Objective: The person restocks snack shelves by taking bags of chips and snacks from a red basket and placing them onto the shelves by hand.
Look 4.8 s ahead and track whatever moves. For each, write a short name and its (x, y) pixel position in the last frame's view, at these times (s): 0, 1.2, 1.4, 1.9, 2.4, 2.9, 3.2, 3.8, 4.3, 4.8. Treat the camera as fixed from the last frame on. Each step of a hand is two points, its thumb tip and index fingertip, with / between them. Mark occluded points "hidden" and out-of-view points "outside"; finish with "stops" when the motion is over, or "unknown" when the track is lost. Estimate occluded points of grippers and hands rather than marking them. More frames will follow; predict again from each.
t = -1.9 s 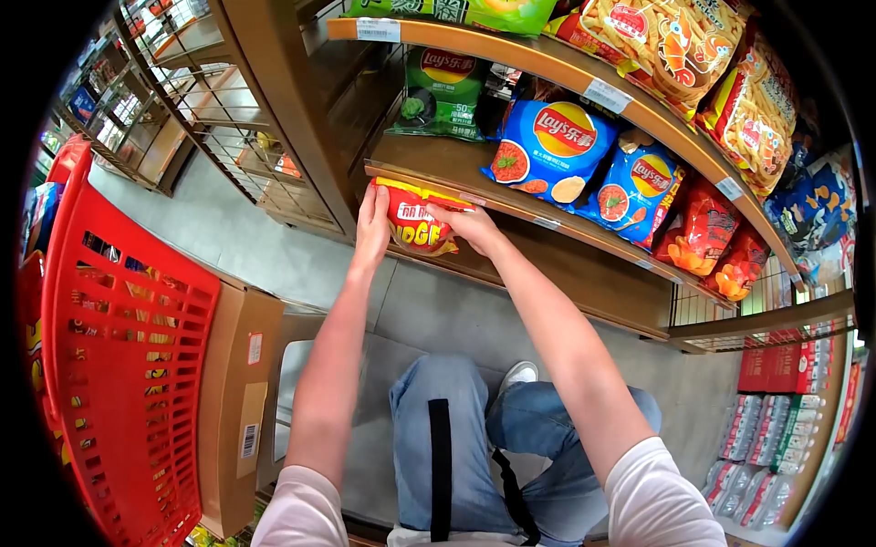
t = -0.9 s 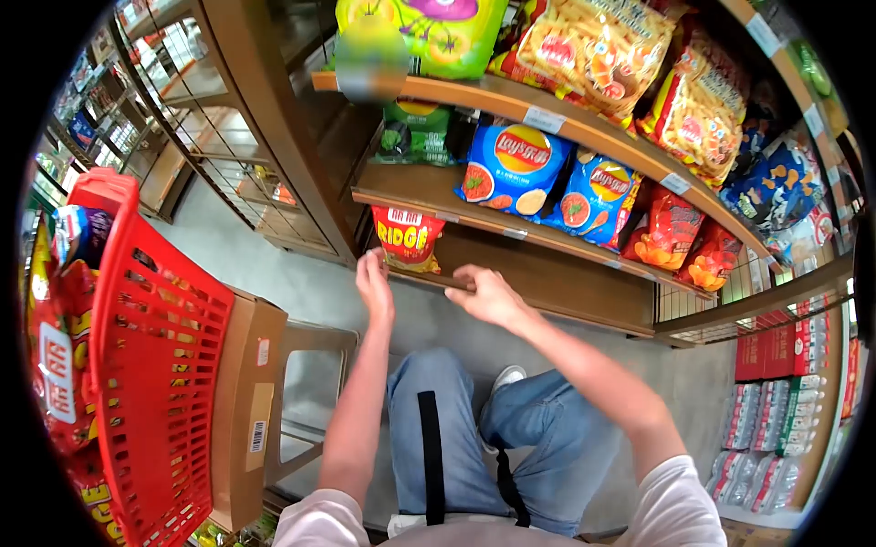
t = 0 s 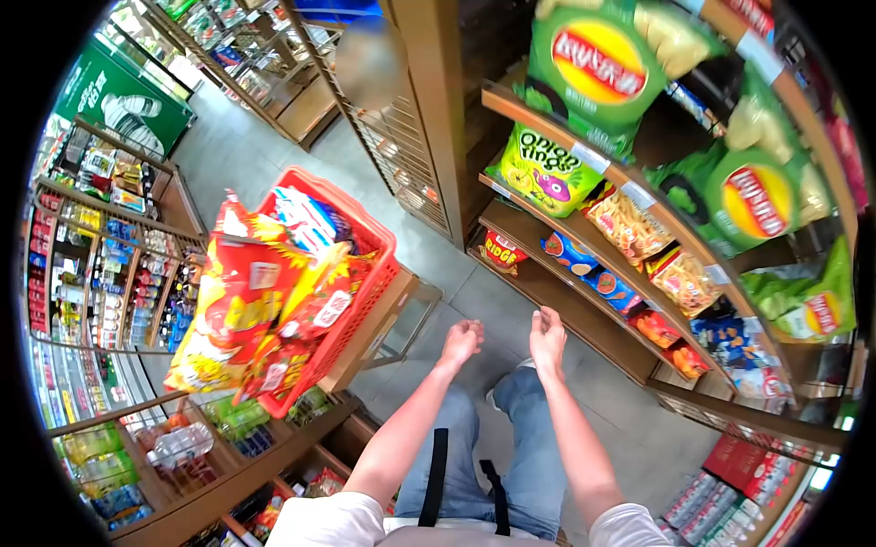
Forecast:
red Ridge chip bag: (230, 304) (230, 304) (230, 304) (230, 292) (254, 285) (239, 288) (207, 306) (241, 140) (379, 211) (702, 421)
left hand: (477, 321)/(481, 325) (329, 489)/(362, 507) (209, 448)/(239, 459) (133, 359)/(135, 349) (223, 388)/(171, 322) (207, 386)/(167, 344) (146, 399)/(110, 356) (47, 281)/(96, 218) (71, 326)/(155, 234) unknown
right hand: (538, 313)/(543, 308) (489, 381)/(501, 436) (353, 392)/(392, 440) (208, 323)/(172, 251) (248, 294)/(205, 246) (220, 321)/(181, 275) (129, 318)/(132, 185) (38, 264)/(109, 156) unknown

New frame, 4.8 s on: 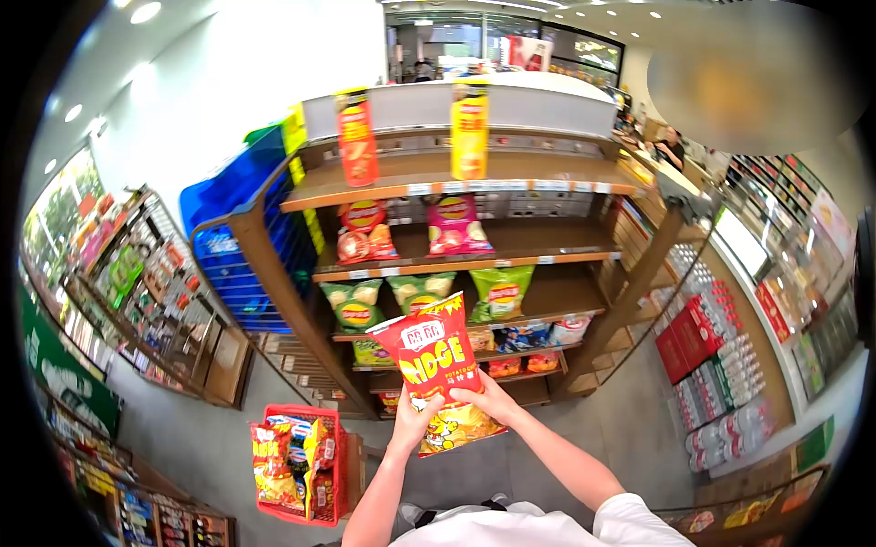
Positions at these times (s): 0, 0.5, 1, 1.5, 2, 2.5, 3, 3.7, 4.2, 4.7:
red Ridge chip bag: (438, 372) (537, 371) (508, 339) (458, 372) (479, 382) (468, 387) (462, 394) (461, 418) (454, 418) (445, 411)
left hand: (441, 396)/(425, 374) (537, 394)/(522, 372) (506, 367)/(495, 346) (445, 361)/(442, 339) (476, 377)/(465, 348) (460, 388)/(451, 368) (456, 392)/(453, 383) (453, 428)/(454, 415) (444, 424)/(446, 413) (439, 421)/(436, 415)
right hand: (452, 393)/(452, 370) (555, 391)/(549, 371) (523, 357)/(522, 344) (464, 391)/(473, 373) (490, 389)/(495, 366) (476, 391)/(480, 371) (467, 397)/(472, 380) (460, 427)/(462, 415) (456, 423)/(460, 410) (456, 420)/(454, 407)

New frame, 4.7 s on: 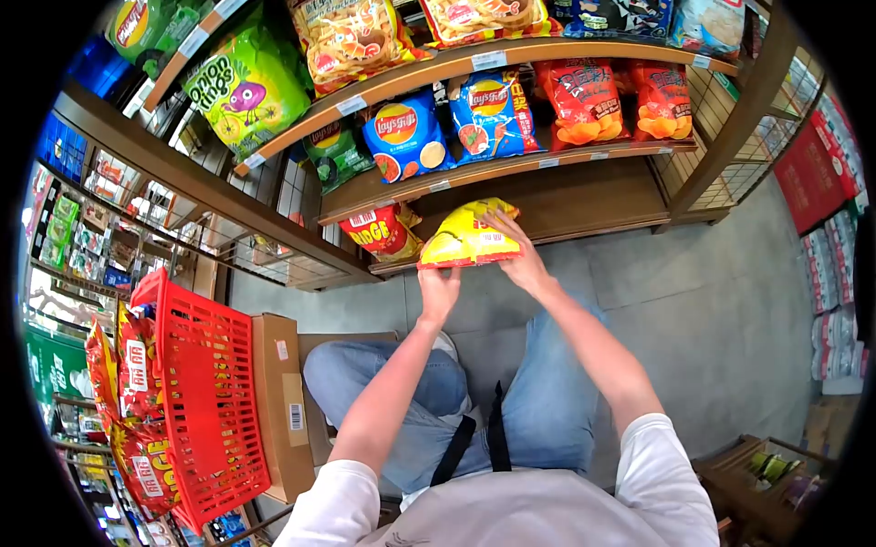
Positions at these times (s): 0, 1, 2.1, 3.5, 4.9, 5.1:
red Ridge chip bag: (469, 237) (447, 213) (451, 191) hidden hidden hidden
left hand: (459, 261)/(451, 247) (437, 209)/(431, 203) (458, 196)/(438, 185) (437, 178)/(424, 171) (463, 221)/(471, 234) (485, 242)/(485, 257)
right hand: (497, 253)/(485, 220) (456, 219)/(462, 196) (460, 190)/(471, 179) (447, 178)/(450, 168) (505, 212)/(508, 229) (515, 233)/(517, 247)

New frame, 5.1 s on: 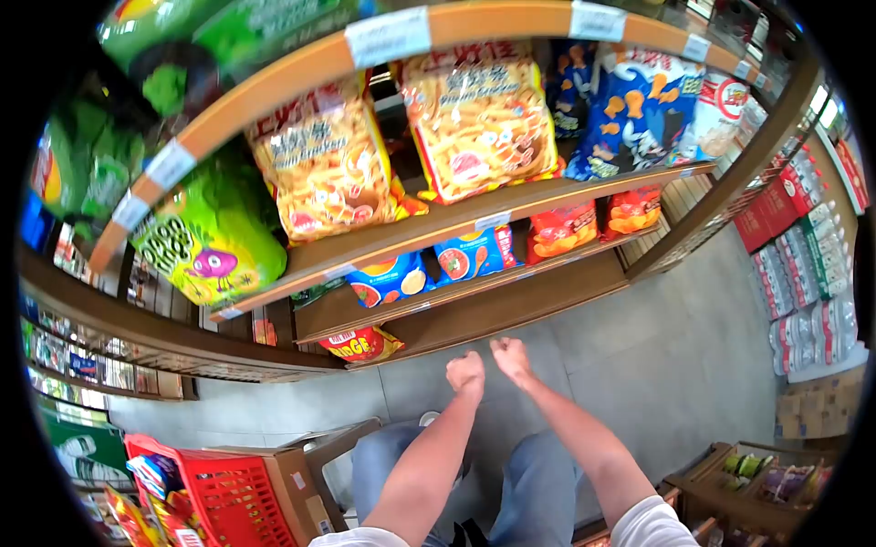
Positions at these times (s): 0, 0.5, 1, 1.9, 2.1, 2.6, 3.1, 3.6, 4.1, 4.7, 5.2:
red Ridge chip bag with tomato print: (126, 517) (126, 517) (126, 517) (126, 517) (126, 517) (126, 517) outside outside hidden hidden hidden
left hand: (466, 350)/(466, 360) (441, 386)/(438, 394) (267, 429)/(318, 494) unknown
right hand: (494, 341)/(496, 351) (526, 376)/(523, 377) (605, 415)/(603, 402) unknown

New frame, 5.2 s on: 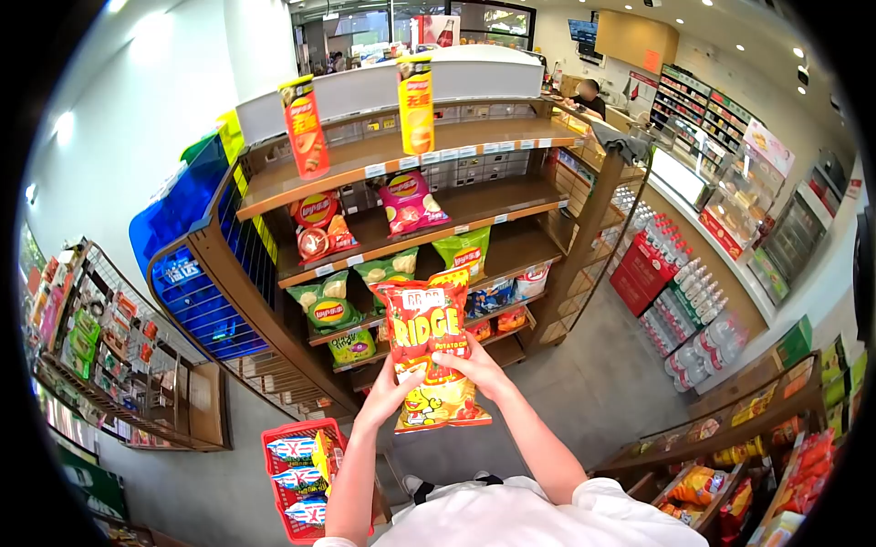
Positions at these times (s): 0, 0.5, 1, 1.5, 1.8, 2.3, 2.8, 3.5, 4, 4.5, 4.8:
red Ridge chip bag with tomato print: (433, 350) (482, 340) (482, 309) (442, 291) (439, 296) (443, 332) (455, 360) (450, 387) (445, 403) (444, 403) (431, 385)
left hand: (424, 371)/(412, 349) (488, 358)/(474, 345) (480, 322)/(471, 311) (435, 306)/(430, 291) (433, 311)/(426, 296) (446, 352)/(436, 339) (453, 376)/(450, 365) (452, 399)/(449, 387) (446, 412)/(439, 402) (443, 412)/(436, 403) (425, 394)/(422, 385)
right hand: (437, 355)/(445, 335) (510, 343)/(498, 334) (500, 309)/(493, 304) (453, 294)/(456, 281) (449, 310)/(450, 291) (462, 343)/(458, 322) (467, 364)/(468, 350) (460, 396)/(459, 381) (452, 409)/(449, 394) (452, 407)/(448, 390) (437, 389)/(433, 375)

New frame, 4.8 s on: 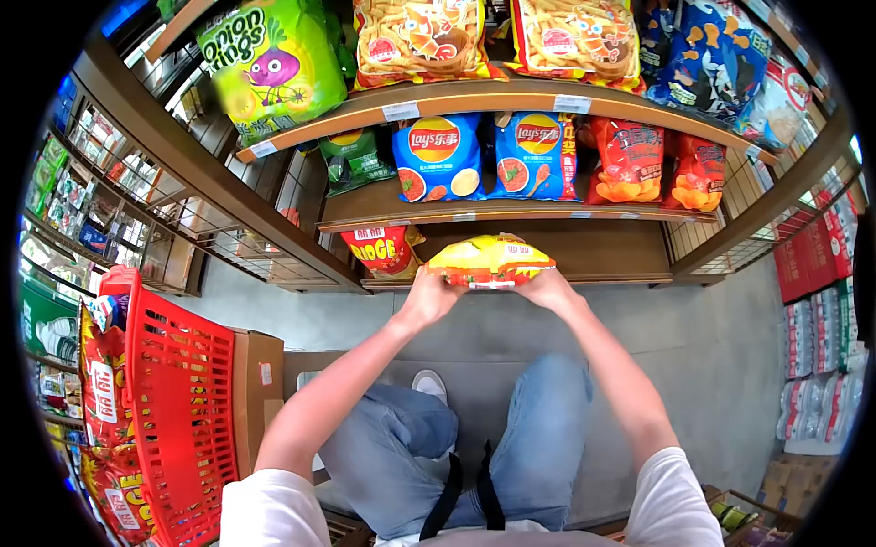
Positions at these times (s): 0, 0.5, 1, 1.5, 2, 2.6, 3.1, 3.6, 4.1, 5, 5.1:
red Ridge chip bag with tomato print: (489, 264) (466, 245) (468, 241) (456, 236) (454, 237) (454, 237) (454, 237) hidden hidden hidden hidden
left hand: (467, 283)/(468, 257) (458, 237)/(450, 230) (443, 213)/(439, 214) (440, 216)/(430, 214) (459, 247)/(461, 268) (448, 243)/(462, 262) (440, 252)/(441, 259) (241, 32)/(276, 56) unknown
right hand: (499, 280)/(503, 240) (479, 266)/(487, 249) (472, 243)/(483, 218) (455, 224)/(462, 212) (499, 240)/(510, 238) (528, 241)/(524, 238) (528, 234)/(527, 240) (675, 35)/(651, 46) unknown

